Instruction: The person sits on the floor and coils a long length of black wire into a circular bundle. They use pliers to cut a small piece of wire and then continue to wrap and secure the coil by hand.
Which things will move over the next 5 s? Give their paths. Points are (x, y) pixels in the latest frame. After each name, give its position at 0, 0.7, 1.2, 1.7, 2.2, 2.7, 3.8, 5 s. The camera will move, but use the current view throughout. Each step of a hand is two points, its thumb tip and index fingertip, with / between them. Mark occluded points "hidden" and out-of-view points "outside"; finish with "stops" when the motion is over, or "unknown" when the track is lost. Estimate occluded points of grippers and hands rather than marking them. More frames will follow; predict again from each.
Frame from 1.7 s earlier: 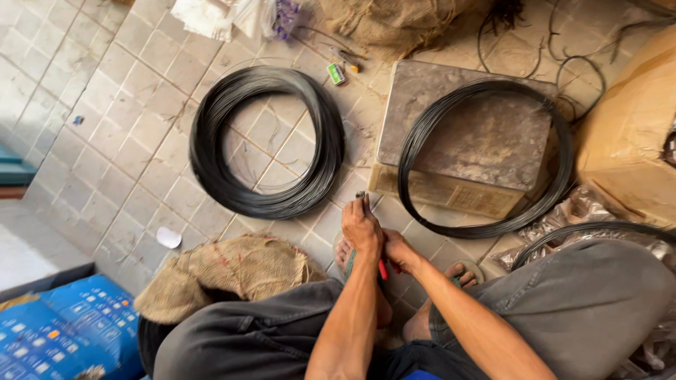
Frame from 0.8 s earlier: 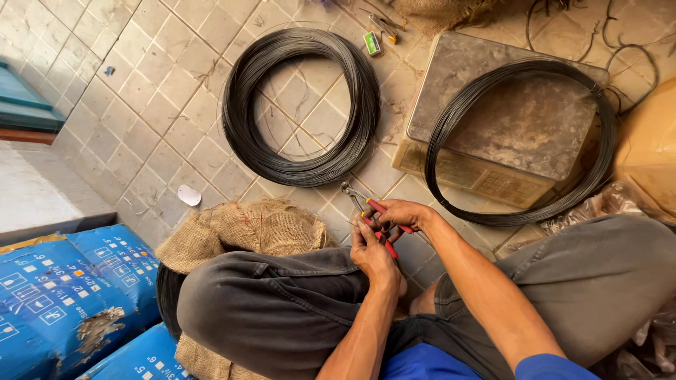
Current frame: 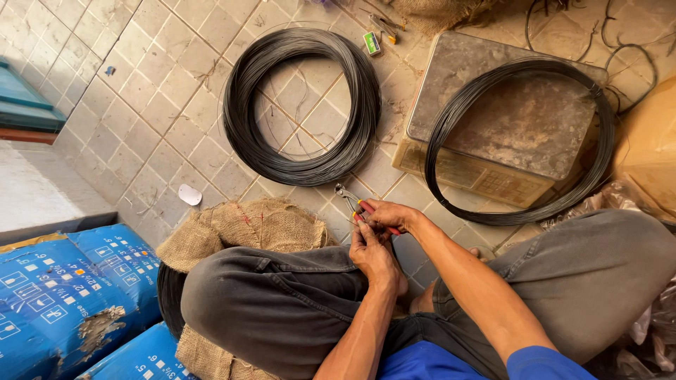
red-handled pliers: (365, 213) (363, 211) (377, 227) (362, 192) (348, 163) (307, 126) (299, 126) (320, 146)
short piece of thin tie wire: hidden hidden hidden hidden (289, 141) (282, 138) (283, 141) (176, 50)
left hand: (360, 222)/(375, 226) (361, 220)/(376, 228) (317, 175)/(339, 186) (275, 101)/(259, 110) (285, 112)/(288, 120) (282, 131)/(289, 141) (282, 135)/(288, 147) (117, 8)/(113, 22)
right hand: (369, 225)/(358, 213) (370, 222)/(358, 205) (374, 238)/(376, 239) (360, 206)/(359, 186) (346, 182)/(346, 163) (306, 141)/(302, 120) (290, 126)/(296, 119) (317, 165)/(324, 140)

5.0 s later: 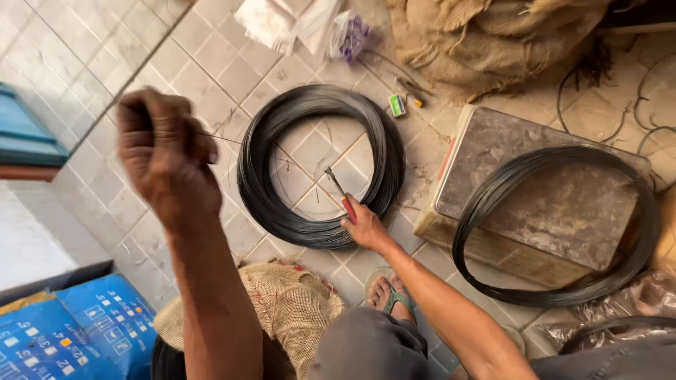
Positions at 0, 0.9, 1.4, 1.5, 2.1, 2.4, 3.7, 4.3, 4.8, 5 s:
thin coil of black wire: (556, 226) (556, 226) (554, 222) (566, 228) outside (623, 328) outside outside outside outside
left hand: (169, 98)/(164, 113) (487, 146)/(451, 138) (477, 180)/(451, 171) (474, 168)/(462, 170) (611, 325)/(588, 339) (583, 298)/(564, 320) (632, 192)/(607, 171) (615, 205)/(634, 179) (645, 162)/(667, 133) outside/(664, 109)
right hand: (341, 220)/(348, 192) outside outside outside outside outside outside (491, 237)/(473, 235) (498, 221)/(491, 224) (560, 237)/(542, 224)

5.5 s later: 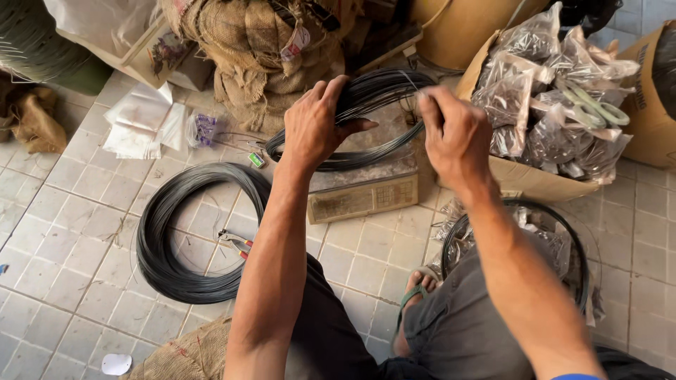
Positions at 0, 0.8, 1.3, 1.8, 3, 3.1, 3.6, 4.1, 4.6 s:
thin coil of black wire: (354, 120) (356, 115) (359, 124) (349, 131) (363, 132) (362, 131) (361, 135) (361, 134) (363, 129)
short piece of thin tie wire: (410, 84) (385, 85) (381, 87) (362, 105) (381, 114) (378, 116) (374, 122) (379, 114) (380, 101)
left hand: (376, 125)/(348, 80) (377, 115)/(351, 74) (370, 102)/(352, 109) (363, 110)/(345, 120) (375, 119)/(381, 106) (371, 122)/(374, 109) (373, 125)/(367, 129) (373, 125)/(353, 131) (374, 113)/(365, 114)
right hand: (420, 100)/(419, 104) (386, 86)/(390, 90) (379, 78)/(395, 65) (379, 119)/(360, 109) (367, 85)/(392, 106) (391, 92)/(415, 100) (349, 180)/(360, 146) (375, 75)/(386, 72) (400, 56)/(401, 57)

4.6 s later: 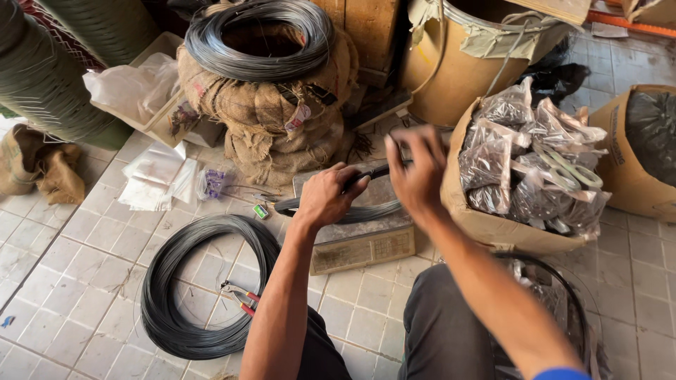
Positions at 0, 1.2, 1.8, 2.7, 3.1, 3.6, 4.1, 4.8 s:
left hand: (368, 182)/(361, 180) (374, 179)/(366, 179) (370, 189)/(371, 165) (369, 191)/(368, 184) (374, 193)/(366, 169) (374, 189)/(368, 170) (369, 191)/(360, 171) (371, 193)/(366, 174)
right hand: (390, 137)/(391, 138) (384, 182)/(388, 185) (378, 162)/(389, 147) (375, 211)/(373, 210) (414, 118)/(374, 142) (369, 164)/(376, 119) (380, 205)/(377, 180) (374, 179)/(377, 171)

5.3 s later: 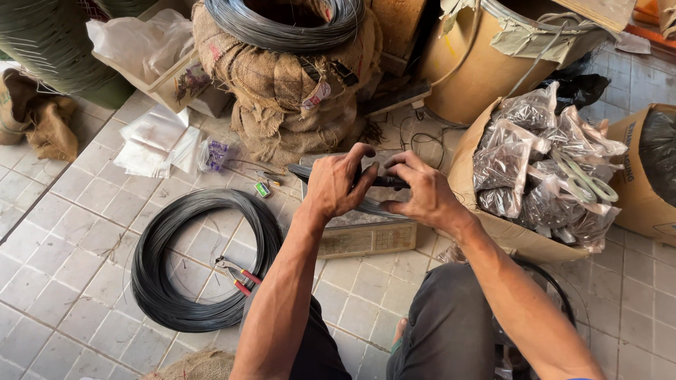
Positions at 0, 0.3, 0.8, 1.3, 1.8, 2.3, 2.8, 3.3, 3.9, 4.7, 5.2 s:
thin coil of black wire: (368, 190) (369, 192) (367, 192) (369, 189) (394, 124) (370, 171) (391, 172) (400, 179) (380, 165) (373, 162) (376, 173)
left hand: (376, 171)/(371, 156) (381, 173)/(374, 160) (382, 171)/(377, 161) (375, 154)/(359, 173) (249, 135)/(278, 158) (359, 177)/(362, 125) (375, 162)/(375, 160) (380, 157)/(383, 156) (371, 169)/(369, 153) (389, 156)/(399, 137) (397, 153)/(386, 147)
right hand: (377, 205)/(383, 178) (397, 201)/(389, 184) (386, 179)/(389, 183) (387, 194)/(390, 175) (471, 162)/(473, 179) (373, 155)/(396, 168) (286, 228)/(284, 215) (266, 212)/(264, 219) (232, 228)/(236, 231) (407, 150)/(410, 147) (393, 133)/(408, 128)

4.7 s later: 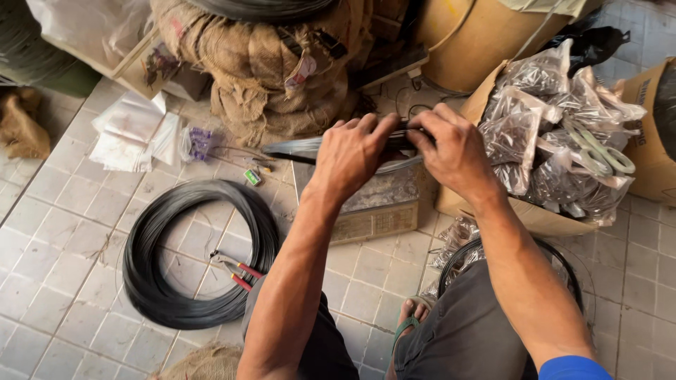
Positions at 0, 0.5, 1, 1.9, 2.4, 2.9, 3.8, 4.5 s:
thin coil of black wire: (370, 148) (373, 161) (377, 166) (379, 174) (392, 185) (374, 170) (371, 164) (368, 157)
left hand: (387, 140)/(398, 118) (396, 138)/(383, 130) (400, 152)/(378, 149) (393, 148)/(372, 159) (422, 184)/(389, 179) (394, 144)/(360, 160) (392, 134)/(360, 155) (384, 131)/(356, 153)
right hand: (407, 132)/(411, 128) (391, 114)/(407, 107) (399, 133)/(408, 124) (405, 182)/(392, 157) (401, 196)/(403, 181) (431, 179)/(476, 144) (399, 183)/(436, 156) (386, 140)/(396, 125)

